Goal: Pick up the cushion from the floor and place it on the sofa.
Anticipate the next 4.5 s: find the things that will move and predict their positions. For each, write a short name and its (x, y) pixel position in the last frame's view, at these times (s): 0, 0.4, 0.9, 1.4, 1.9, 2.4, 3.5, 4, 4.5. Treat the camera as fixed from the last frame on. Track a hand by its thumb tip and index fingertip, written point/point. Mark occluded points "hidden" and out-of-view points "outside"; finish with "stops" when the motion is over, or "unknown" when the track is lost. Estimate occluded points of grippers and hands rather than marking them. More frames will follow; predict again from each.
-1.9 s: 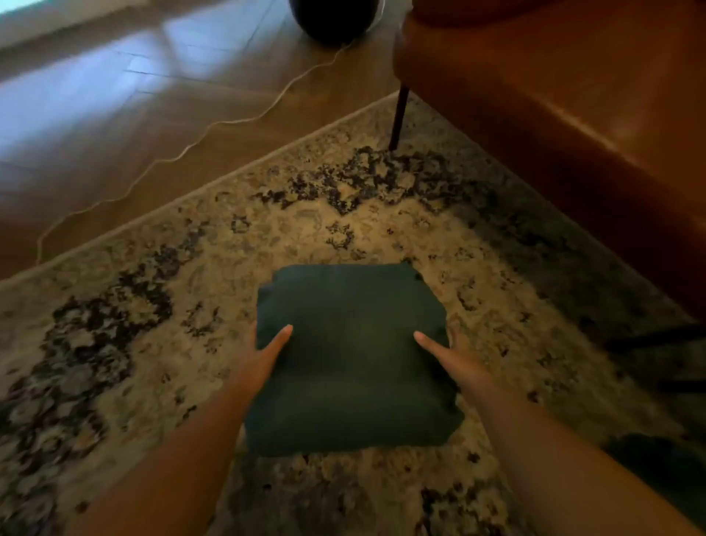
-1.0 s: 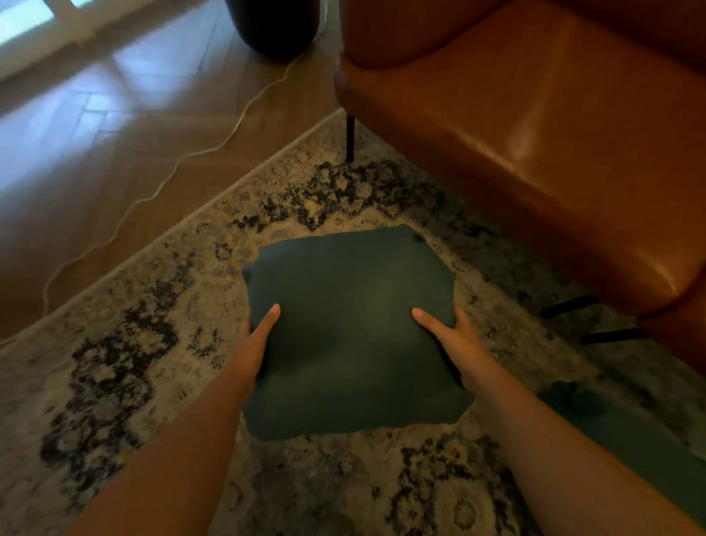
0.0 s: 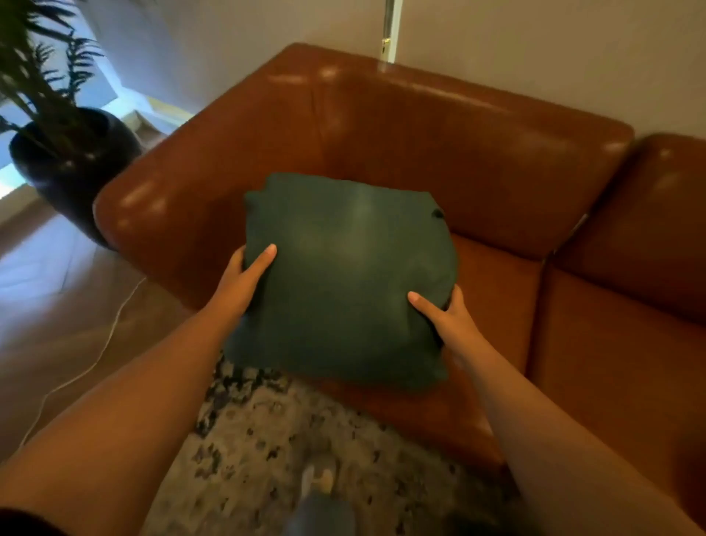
dark green cushion: (344, 279) (371, 202) (375, 186) (375, 192) stops
left hand: (274, 245)/(262, 242) (325, 172)/(310, 171) (342, 148)/(317, 134) (340, 166)/(319, 146) (393, 178)/(380, 157) (543, 321)/(532, 285) outside outside outside
right hand: (411, 292)/(438, 277) (409, 217)/(439, 205) (408, 209)/(436, 195) (408, 203)/(438, 193) (446, 217)/(481, 203) (571, 364)/(621, 349) outside outside outside

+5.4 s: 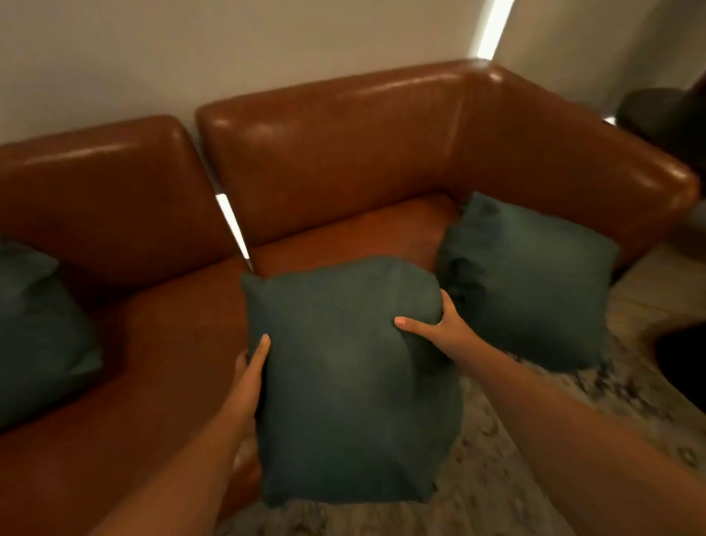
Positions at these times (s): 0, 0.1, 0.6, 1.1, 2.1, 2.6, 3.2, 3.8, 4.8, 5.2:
dark green cushion: (355, 381) (345, 362) (259, 279) (238, 262) (217, 210) (356, 121) stops
dark green cushion: (529, 282) (529, 282) (529, 282) (529, 282) (529, 282) (529, 282) (529, 282) (529, 282) (472, 176) (445, 151)
left hand: (270, 337)/(269, 345) (249, 324)/(253, 332) (169, 298)/(209, 299) (151, 297)/(128, 296) (131, 213)/(146, 217) (204, 180)/(198, 162) (399, 195)/(390, 185) (499, 220)/(467, 213) (423, 140)/(412, 158) (393, 138)/(383, 150)
right hand: (397, 325)/(422, 291) (367, 294)/(399, 260) (232, 218)/(251, 168) (187, 237)/(165, 194) (279, 160)/(280, 169) (301, 182)/(310, 172) (461, 209)/(472, 195) (623, 260)/(643, 264) (537, 143)/(540, 163) (492, 122)/(500, 134)

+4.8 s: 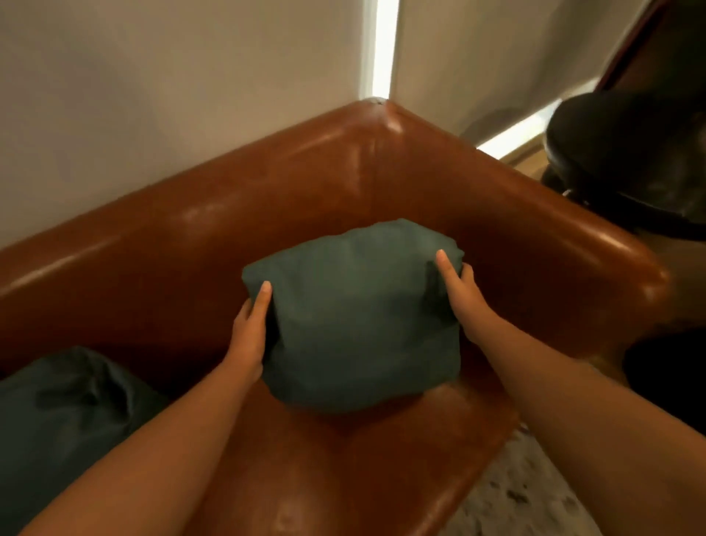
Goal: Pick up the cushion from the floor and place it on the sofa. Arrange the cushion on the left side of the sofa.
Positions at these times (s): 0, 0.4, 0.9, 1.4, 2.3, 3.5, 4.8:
dark green cushion: (359, 315) (300, 268) (345, 260) (353, 260) (180, 343) hidden hidden
left hand: (272, 282)/(276, 283) (231, 278)/(233, 277) (264, 266)/(238, 276) (278, 268)/(255, 278) outside outside outside
right hand: (439, 249)/(452, 254) (376, 215)/(395, 213) (384, 205)/(404, 197) (386, 205)/(402, 187) outside outside outside

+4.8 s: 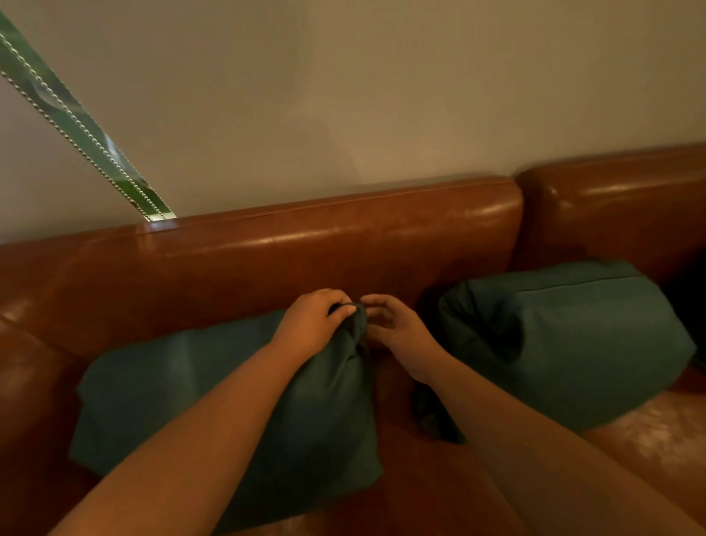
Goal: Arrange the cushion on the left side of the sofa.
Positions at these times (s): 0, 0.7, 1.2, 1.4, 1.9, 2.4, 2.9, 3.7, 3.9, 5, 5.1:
dark green cushion: (229, 414) (233, 415) (242, 415) (247, 418) (259, 417) (259, 417) (246, 432) (240, 433) (242, 429) (217, 436) (221, 432)
left hand: (353, 306)/(353, 312) (375, 298)/(368, 292) (368, 316)/(364, 289) (359, 313)/(365, 290) (179, 293)/(176, 291) (80, 412)/(91, 401) (34, 412)/(49, 405) (38, 397)/(60, 363) outside (49, 385)/(45, 360) (49, 377)/(50, 359)
right hand: (361, 321)/(359, 302) (381, 319)/(386, 294) (353, 378)/(352, 355) (352, 375)/(351, 373) (406, 362)/(395, 364) (194, 333)/(161, 336) (97, 387)/(76, 396) (102, 408)/(85, 364) (109, 390)/(118, 361) (116, 399)/(130, 369) (122, 390)/(132, 363)

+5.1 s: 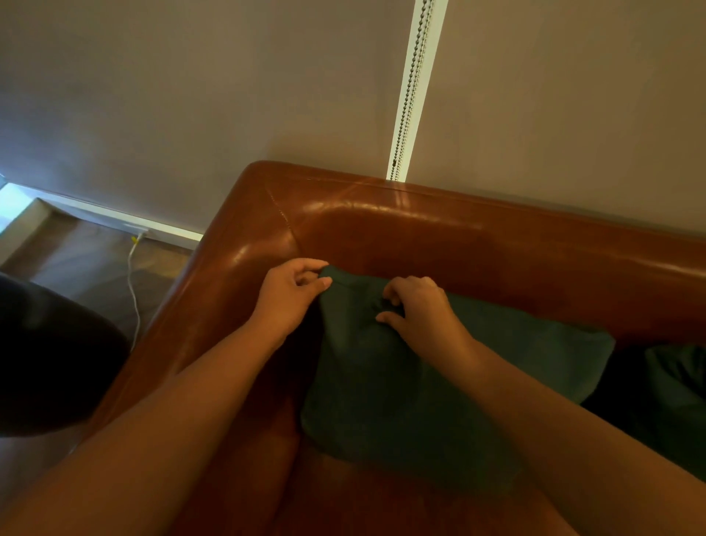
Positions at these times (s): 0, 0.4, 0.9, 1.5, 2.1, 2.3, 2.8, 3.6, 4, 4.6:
dark green cushion: (443, 380) (425, 380) (438, 383) (454, 376) (471, 382) (477, 379) (474, 370) (475, 365) (463, 364) (457, 363)
left hand: (328, 278)/(327, 264) (313, 283)/(311, 286) (327, 286)/(323, 279) (308, 281)/(329, 275) (593, 323)/(579, 311) (592, 324)/(585, 328) (675, 389)/(675, 385) (528, 454)/(529, 457) (562, 471)/(550, 468) (564, 465)/(548, 463)
right hand: (375, 311)/(383, 292) (456, 282)/(447, 277) (595, 338)/(579, 329) (599, 310)/(601, 314) (605, 328)/(589, 325) (603, 327)/(615, 322) unknown

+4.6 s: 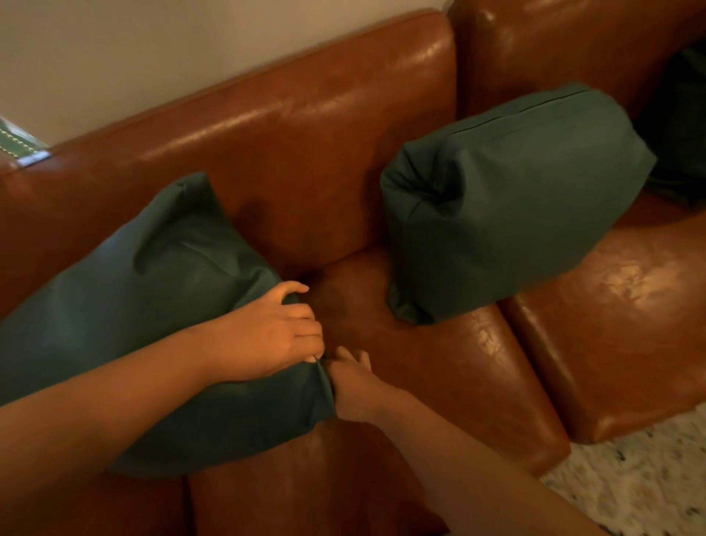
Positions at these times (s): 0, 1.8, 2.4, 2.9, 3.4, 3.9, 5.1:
dark green cushion: (163, 329) (218, 348) (218, 348) (270, 308) (274, 309) (277, 303) (280, 307)
left hand: (319, 346)/(313, 351) (247, 265)/(257, 247) (79, 448)/(89, 425) (177, 474)/(185, 458) (193, 451)/(198, 429) (186, 442)/(186, 427) (191, 476)/(196, 456)
right hand: (317, 392)/(321, 388) (376, 335)/(365, 316) (73, 386)/(39, 391) (149, 445)/(151, 435) (153, 416)/(157, 411) (169, 404)/(170, 402) (167, 403)/(173, 403)

